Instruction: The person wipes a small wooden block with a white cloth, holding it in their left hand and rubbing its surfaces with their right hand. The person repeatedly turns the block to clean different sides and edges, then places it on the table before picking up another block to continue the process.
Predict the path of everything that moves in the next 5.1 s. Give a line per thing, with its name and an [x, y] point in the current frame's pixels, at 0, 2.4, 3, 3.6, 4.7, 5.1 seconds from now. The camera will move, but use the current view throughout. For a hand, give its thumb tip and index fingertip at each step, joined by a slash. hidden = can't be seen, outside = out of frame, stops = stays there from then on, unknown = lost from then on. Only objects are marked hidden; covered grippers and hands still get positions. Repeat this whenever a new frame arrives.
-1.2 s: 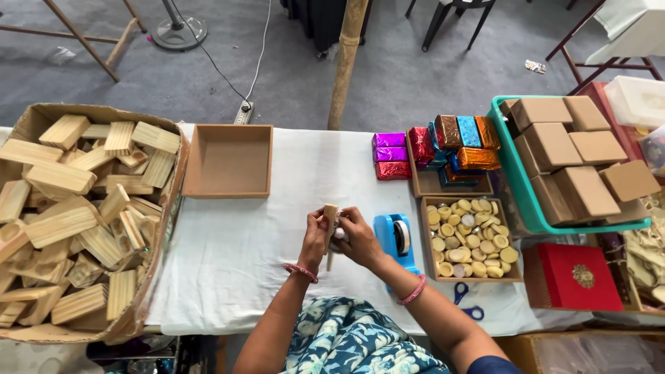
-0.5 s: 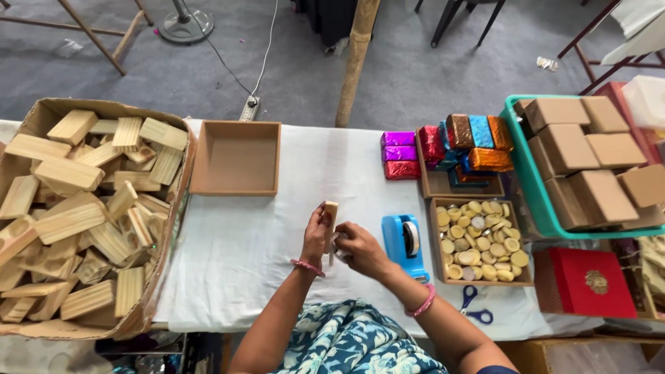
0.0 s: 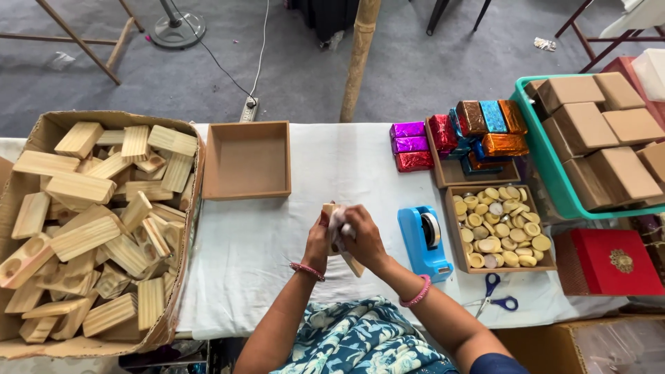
wooden block with swivel lid: [332, 229] [397, 192] [345, 208] [336, 213] [331, 212] [349, 217]
white cloth: [338, 225] [377, 205] [377, 205] [377, 205] [377, 205] [364, 200]
small round yellow tealights: hidden [496, 187] [349, 196] [337, 206] hidden hidden
left hand: [326, 214]/[337, 206] [341, 179]/[342, 146] [348, 230]/[334, 203] [332, 233]/[319, 214] [337, 217]/[321, 212] [351, 216]/[333, 206]
right hand: [342, 235]/[340, 223] [491, 190]/[498, 183] [351, 197]/[351, 189] [337, 214]/[343, 193] [346, 222]/[346, 205] [372, 202]/[369, 188]

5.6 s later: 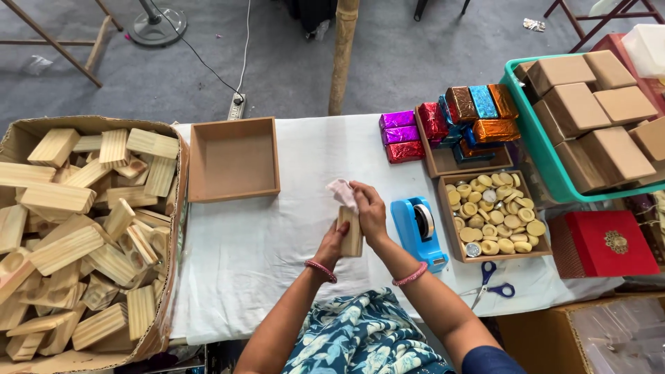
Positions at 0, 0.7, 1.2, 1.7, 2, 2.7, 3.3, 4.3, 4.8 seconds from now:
wooden block with swivel lid: [350, 232] [339, 237] [341, 221] [329, 213] [337, 236] [305, 211] [344, 236] [342, 240] [340, 242]
white cloth: [344, 193] [342, 215] [349, 188] [349, 205] [329, 200] [321, 214] [330, 207] [324, 202] [331, 196]
left hand: [346, 222]/[349, 216] [336, 232]/[331, 208] [338, 218]/[327, 197] [315, 210]/[302, 202] [331, 221]/[341, 213] [305, 208]/[305, 204] [360, 241]/[337, 213] [324, 212]/[337, 201] [322, 217]/[339, 209]
right hand: [353, 195]/[348, 186] [346, 216]/[340, 208] [351, 197]/[358, 180] [345, 215]/[349, 198] [332, 214]/[336, 195] [328, 224]/[326, 210] [347, 199]/[341, 187] [328, 223]/[328, 199] [334, 217]/[333, 202]

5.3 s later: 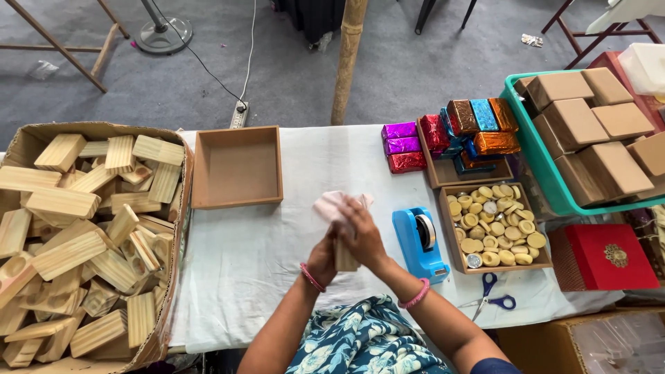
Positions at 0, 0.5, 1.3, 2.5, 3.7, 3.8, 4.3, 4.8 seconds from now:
wooden block with swivel lid: [345, 249] [325, 219] [320, 238] [335, 253] [329, 211] [332, 214] [345, 229] [329, 240]
white cloth: [336, 208] [324, 233] [340, 223] [335, 216] [328, 227] [320, 236] [357, 205] [352, 233]
left hand: [331, 225]/[348, 217] [315, 220]/[329, 213] [316, 230]/[321, 222] [336, 233]/[331, 212] [330, 223]/[325, 206] [327, 225]/[323, 204] [341, 230]/[332, 207] [323, 228]/[316, 207]
right hand: [336, 234]/[336, 213] [328, 255]/[325, 232] [339, 234]/[334, 221] [338, 227]/[340, 208] [326, 242]/[332, 215] [325, 245]/[324, 222] [359, 206]/[342, 210] [346, 240]/[343, 237]

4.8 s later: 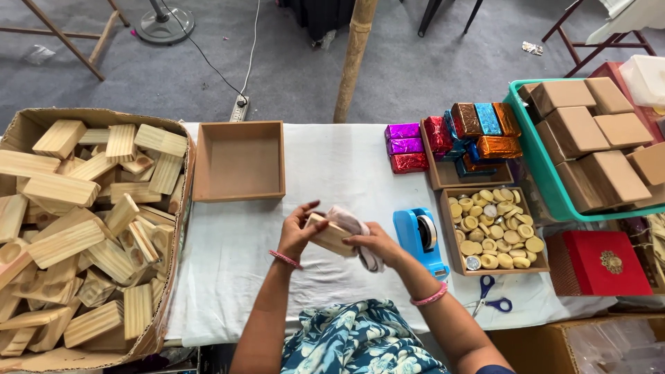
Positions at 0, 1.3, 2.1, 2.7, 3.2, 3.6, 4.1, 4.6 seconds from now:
wooden block with swivel lid: [331, 236] [345, 243] [311, 219] [323, 231] [320, 221] [336, 234] [323, 219] [334, 239]
white cloth: [354, 231] [376, 207] [319, 244] [329, 264] [324, 230] [347, 209] [337, 235] [344, 210]
left hand: [326, 224]/[319, 203] [345, 246]/[334, 226] [301, 215]/[306, 208] [308, 216]/[317, 206] [313, 218]/[318, 205] [321, 214]/[335, 205] [317, 213]/[321, 207] [313, 215]/[313, 204]
right hand: [348, 237]/[345, 234] [367, 218]/[361, 211] [341, 257]/[332, 242] [333, 270]/[333, 261] [335, 250]/[328, 245] [343, 224]/[340, 210] [343, 240]/[339, 221] [352, 211]/[347, 200]

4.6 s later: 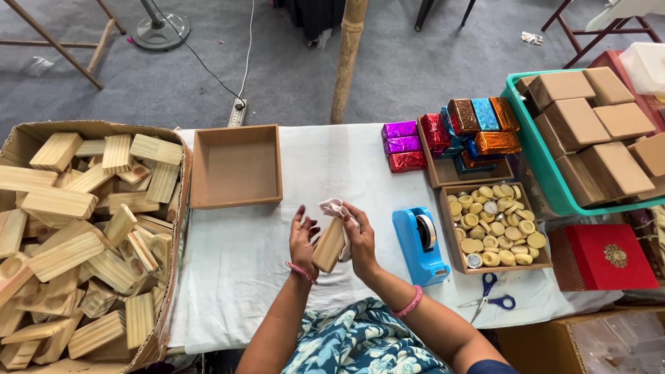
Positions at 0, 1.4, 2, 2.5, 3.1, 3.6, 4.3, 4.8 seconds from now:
wooden block with swivel lid: [329, 244] [346, 244] [345, 237] [341, 237] [341, 238] [304, 220] [320, 221] [321, 228]
white cloth: [338, 215] [355, 210] [346, 206] [365, 212] [345, 201] [340, 239] [337, 264] [345, 227]
left hand: [308, 220]/[308, 208] [349, 242]/[343, 220] [334, 224]/[333, 208] [344, 251]/[334, 221] [335, 227]/[336, 213] [299, 216]/[302, 209] [317, 219]/[303, 203] [310, 224]/[302, 224]
right hand: [346, 216]/[341, 204] [362, 209]/[357, 208] [357, 209]/[347, 204] [357, 216]/[359, 204] [341, 215]/[342, 198] [335, 244]/[333, 226] [330, 243]/[329, 227] [337, 234]/[347, 210]

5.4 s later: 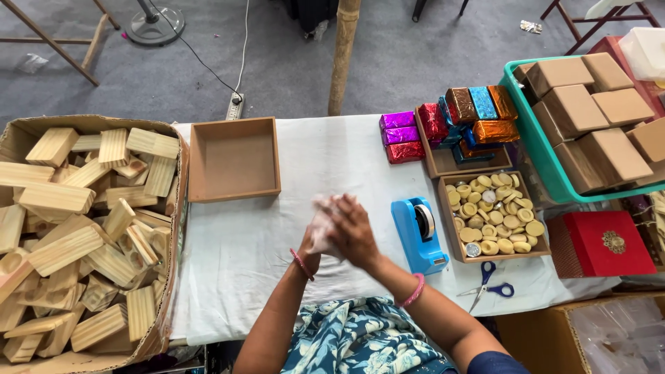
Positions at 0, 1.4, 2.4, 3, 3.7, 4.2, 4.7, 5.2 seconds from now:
wooden block with swivel lid: hidden [342, 246] [341, 241] [347, 240] [345, 232] [324, 219] hidden hidden
white cloth: [324, 226] [339, 219] [347, 220] [348, 219] [357, 235] [344, 249] [325, 233] [342, 241]
left hand: [328, 230]/[337, 204] [334, 219]/[343, 212] [335, 218]/[347, 202] [339, 225]/[347, 215] [344, 231]/[344, 213] [326, 224]/[302, 206] [328, 226]/[345, 212] [353, 233]/[343, 224]
right hand: [328, 232]/[326, 209] [339, 201]/[335, 197] [360, 198]/[360, 178] [349, 194]/[343, 193] [358, 203]/[348, 204] [351, 221]/[349, 217] [333, 245]/[329, 225] [359, 234]/[350, 232]

